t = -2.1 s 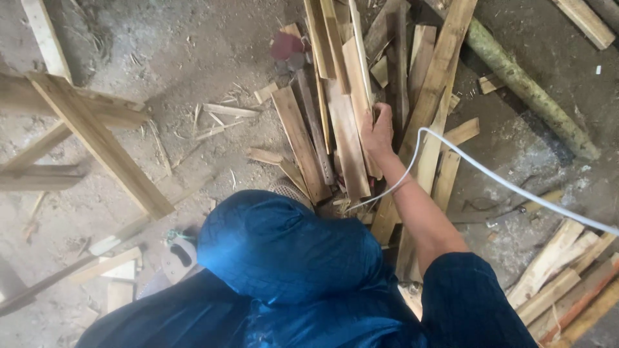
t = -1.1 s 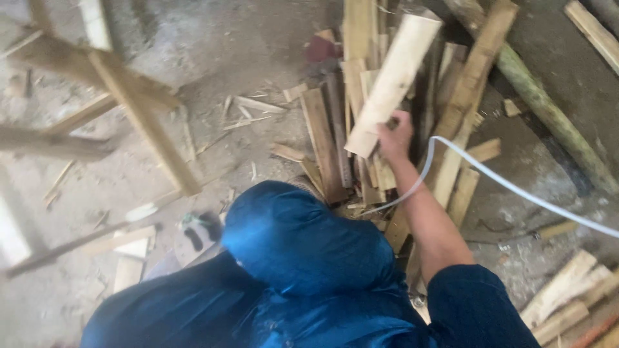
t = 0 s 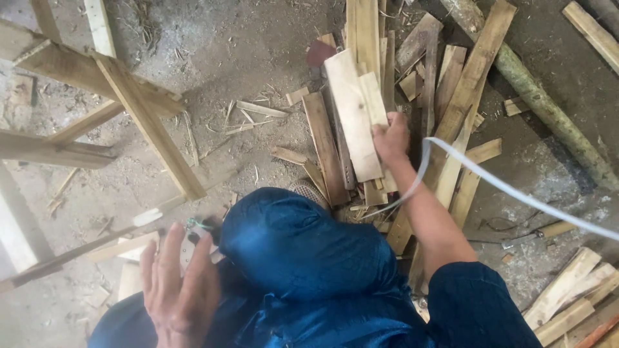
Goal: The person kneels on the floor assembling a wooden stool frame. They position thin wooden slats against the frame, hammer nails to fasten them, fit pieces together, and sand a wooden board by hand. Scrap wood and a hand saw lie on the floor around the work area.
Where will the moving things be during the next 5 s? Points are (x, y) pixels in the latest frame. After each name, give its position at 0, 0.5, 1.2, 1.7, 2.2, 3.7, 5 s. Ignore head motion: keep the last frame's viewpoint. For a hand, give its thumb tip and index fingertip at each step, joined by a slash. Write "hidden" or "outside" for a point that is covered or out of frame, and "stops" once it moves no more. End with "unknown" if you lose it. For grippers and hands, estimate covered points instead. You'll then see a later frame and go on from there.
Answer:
pale whitish wooden slat: (352, 116) (310, 117) stops
tan wooden slat: (375, 114) (360, 113) (364, 106) (360, 118) (340, 110) stops
yellowish wooden slat with nail holes: (367, 35) (367, 35) (367, 35) (367, 35) (375, 32) outside outside
left hand: (200, 255)/(201, 236) (184, 254)/(187, 241) (152, 259)/(158, 245) (160, 264)/(162, 242) (162, 262)/(163, 241) (150, 133)/(156, 127) (138, 132)/(137, 116)
right hand: (380, 127)/(387, 121) (368, 118)/(369, 115) (378, 102)/(374, 90) (371, 117)/(375, 108) (368, 101)/(378, 99) (201, 206)/(178, 160) (206, 183)/(194, 145)

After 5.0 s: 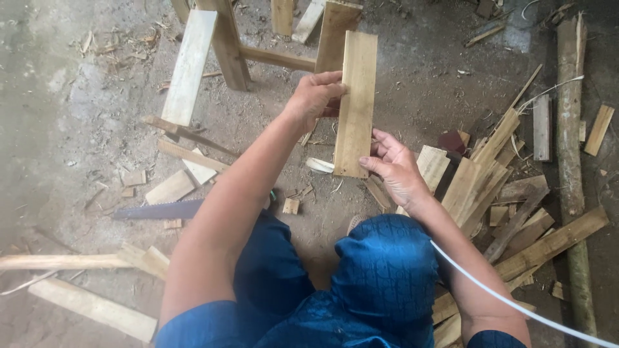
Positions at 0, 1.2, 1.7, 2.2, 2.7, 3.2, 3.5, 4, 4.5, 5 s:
yellowish wooden slat with nail holes: (356, 104) (377, 92) (363, 90) (362, 93) (373, 74) (366, 75) (385, 64) (320, 161) (297, 206) (242, 166)
left hand: (346, 87)/(347, 75) (351, 92)/(345, 91) (349, 95)/(345, 95) (347, 114)/(346, 96) (349, 106)/(350, 96) (345, 107)/(342, 104) (358, 89)/(360, 63) (335, 159)/(362, 126) (293, 228)/(276, 234) (229, 193)/(221, 155)
right hand: (362, 163)/(367, 128) (373, 154)/(382, 123) (360, 143)/(373, 115) (358, 145)/(370, 117) (356, 137)/(371, 111) (350, 142)/(368, 114) (381, 122)/(391, 93) (441, 152)/(399, 138) (340, 208)/(337, 187) (448, 181)/(451, 163)

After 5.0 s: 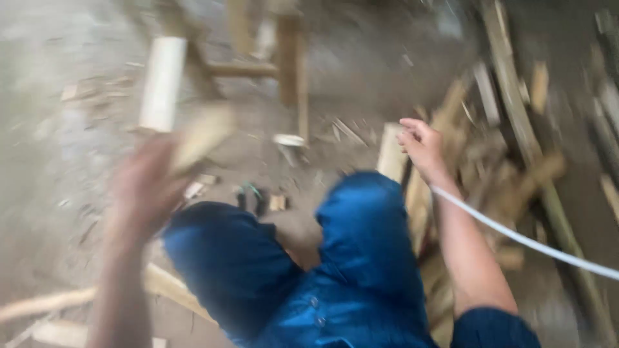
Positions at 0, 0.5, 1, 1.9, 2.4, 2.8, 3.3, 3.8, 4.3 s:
yellowish wooden slat with nail holes: (201, 137) (60, 225) (262, 48) (328, 94) (316, 95) (312, 90) (311, 88) (309, 85) (308, 75)
left hand: (197, 169)/(184, 137) (99, 248)/(99, 253) (284, 96)/(306, 81) (290, 101)/(283, 90) (301, 87)/(296, 85) (303, 85)/(298, 81) (301, 83)/(297, 77) (307, 103)/(294, 97) (294, 133)/(295, 134)
right hand: (401, 137)/(401, 122) (402, 198)/(407, 197) (340, 101)/(334, 80) (339, 128)/(337, 128) (325, 125)/(325, 127) (321, 121)/(321, 124) (320, 123)/(320, 123) stops

